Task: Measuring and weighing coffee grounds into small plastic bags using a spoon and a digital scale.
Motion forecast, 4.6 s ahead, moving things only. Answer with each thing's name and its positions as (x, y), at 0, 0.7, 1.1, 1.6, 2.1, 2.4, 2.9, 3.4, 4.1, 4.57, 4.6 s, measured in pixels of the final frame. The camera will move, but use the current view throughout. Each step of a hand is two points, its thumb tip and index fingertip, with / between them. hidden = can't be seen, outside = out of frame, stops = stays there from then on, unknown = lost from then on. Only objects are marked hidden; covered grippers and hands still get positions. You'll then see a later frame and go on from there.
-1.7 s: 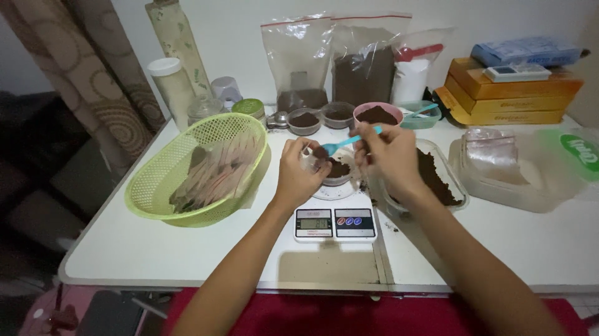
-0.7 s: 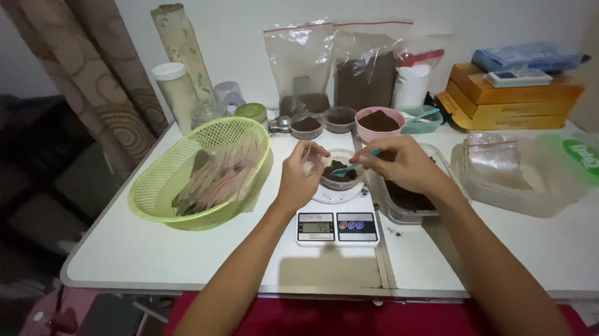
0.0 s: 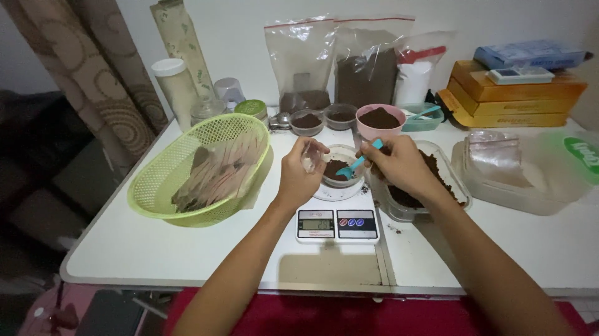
turquoise plastic spoon: (358, 161) (354, 143) (359, 139) (352, 162) (357, 146) (363, 154) (359, 159) (367, 139) (367, 141) (349, 150) (349, 146)
right hand: (362, 148)/(366, 163) (368, 130)/(364, 137) (378, 123)/(367, 132) (357, 157)/(350, 161) (363, 148)/(356, 142) (364, 144)/(365, 151) (368, 147)/(366, 158) (381, 129)/(375, 135) (374, 129)/(371, 139) (357, 155)/(351, 145) (357, 152)/(353, 142)

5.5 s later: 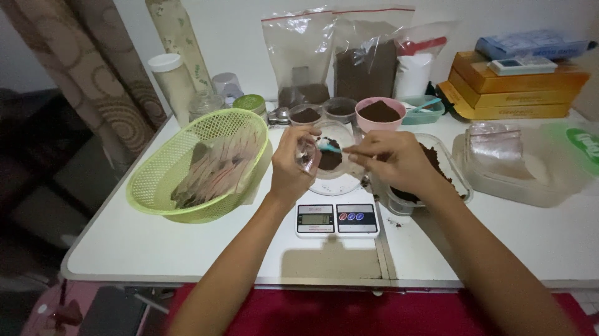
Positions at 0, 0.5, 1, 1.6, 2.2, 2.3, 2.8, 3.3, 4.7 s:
turquoise plastic spoon: (343, 151) (343, 132) (349, 131) (346, 154) (363, 133) (363, 132) (334, 156) (352, 149) (335, 153)
small clear zip bag: (308, 157) (308, 150) (311, 150) (307, 140) (306, 146) (308, 146) (318, 155) (304, 149) (298, 149)
small clear plastic cup: (331, 149) (333, 142) (333, 142) (332, 153) (332, 161) (333, 161) (334, 164) (330, 161) (326, 148)
left hand: (319, 145)/(314, 144) (324, 136)/(317, 135) (322, 136)/(320, 132) (316, 142)/(314, 133) (321, 150)/(318, 143) (322, 152)/(319, 146) (334, 161)/(326, 147) (315, 154)/(310, 147) (313, 140)/(308, 130)
right hand: (348, 158)/(344, 150) (351, 141)/(348, 133) (357, 138)/(350, 132) (353, 151)/(350, 153) (375, 126)/(375, 132) (377, 126)/(375, 130) (342, 156)/(337, 147) (356, 150)/(353, 140) (343, 160)/(338, 154)

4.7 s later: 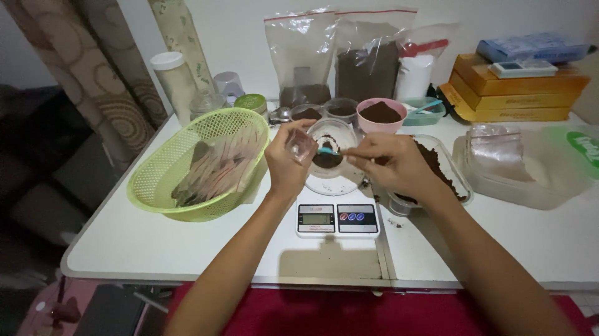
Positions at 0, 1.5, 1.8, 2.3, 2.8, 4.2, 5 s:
turquoise plastic spoon: (338, 153) (338, 151) (345, 144) (341, 164) (346, 158) (339, 142) (348, 152)
small clear zip bag: (300, 148) (304, 150) (302, 149) (299, 144) (301, 148) (317, 150) (304, 148)
small clear plastic cup: (329, 147) (332, 154) (328, 153) (324, 154) (333, 163) (339, 166) (337, 161)
left hand: (315, 140)/(311, 130) (325, 139)/(319, 132) (319, 139)/(316, 130) (309, 139)/(304, 135) (314, 145)/(309, 148) (328, 154)/(319, 142) (317, 149)/(316, 142)
right hand: (345, 160)/(341, 154) (355, 168)/(343, 160) (356, 157)/(350, 151) (348, 165)/(345, 159) (354, 158)/(351, 158) (350, 149)/(350, 138) (353, 153)/(351, 146)

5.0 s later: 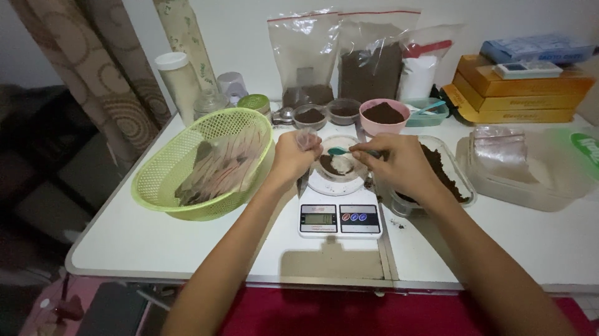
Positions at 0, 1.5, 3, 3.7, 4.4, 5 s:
small clear plastic cup: (339, 161) (341, 153) (339, 147) stops
left hand: (319, 149)/(318, 142) (328, 141)/(326, 134) (324, 140)/(320, 132) (323, 137)/(319, 130) (327, 140)/(321, 134) (329, 140)/(323, 134)
right hand: (355, 153)/(353, 146) (364, 153)/(357, 145) (354, 171)/(346, 166) (356, 167)/(346, 157) (355, 166)/(349, 159) (360, 166)/(357, 162)

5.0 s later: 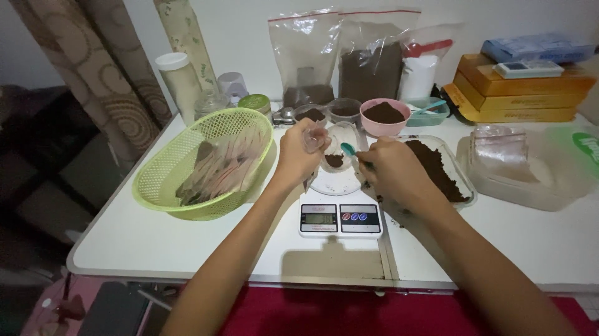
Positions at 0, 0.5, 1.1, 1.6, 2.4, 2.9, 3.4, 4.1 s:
turquoise plastic spoon: (356, 155) (351, 163) (344, 164) (344, 157) (351, 140) (340, 153) (338, 151) (360, 139)
small clear plastic cup: (339, 147) (340, 146) (337, 146) (336, 156) stops
left hand: (330, 140)/(323, 134) (331, 138)/(323, 132) (323, 138)/(318, 133) (314, 138)/(318, 142) (321, 149)/(317, 142) (331, 157)/(326, 148) (329, 157)/(324, 148) (315, 151)/(310, 148)
right hand: (361, 166)/(358, 162) (351, 174)/(350, 170) (347, 171)/(346, 168) (354, 159)/(350, 159) (362, 142)/(359, 137) (350, 155)/(349, 149) (344, 156)/(344, 147) (365, 135)/(368, 129)

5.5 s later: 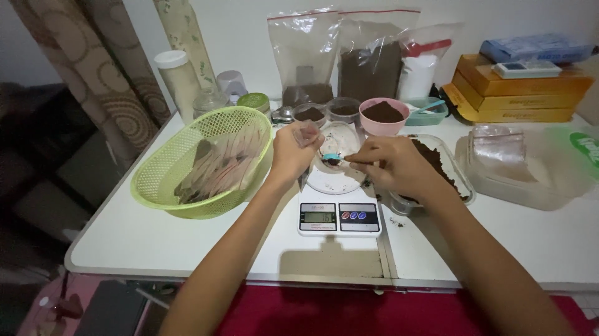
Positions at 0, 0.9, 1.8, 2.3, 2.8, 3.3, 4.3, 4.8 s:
turquoise plastic spoon: (343, 158) (341, 154) (349, 141) (346, 151) (335, 159) (340, 152) (341, 137) (341, 133)
small clear zip bag: (305, 138) (304, 136) (302, 132) (305, 133) (300, 131) (304, 161) (314, 143) (312, 141)
small clear plastic cup: (336, 147) (335, 147) (333, 138) (332, 138) (328, 140) (334, 153) (335, 159) (335, 159)
left hand: (323, 138)/(318, 133) (323, 137)/(316, 131) (319, 131)/(313, 127) (318, 132)/(314, 126) (313, 130)/(308, 125) (309, 141)/(308, 145) (329, 145)/(321, 133) (327, 145)/(318, 137)
right hand: (354, 166)/(347, 161) (356, 165)/(346, 158) (356, 152)/(351, 147) (341, 160)/(340, 157) (341, 165)/(335, 163) (353, 148)/(351, 154) (351, 139)/(350, 133) (351, 141)/(359, 139)

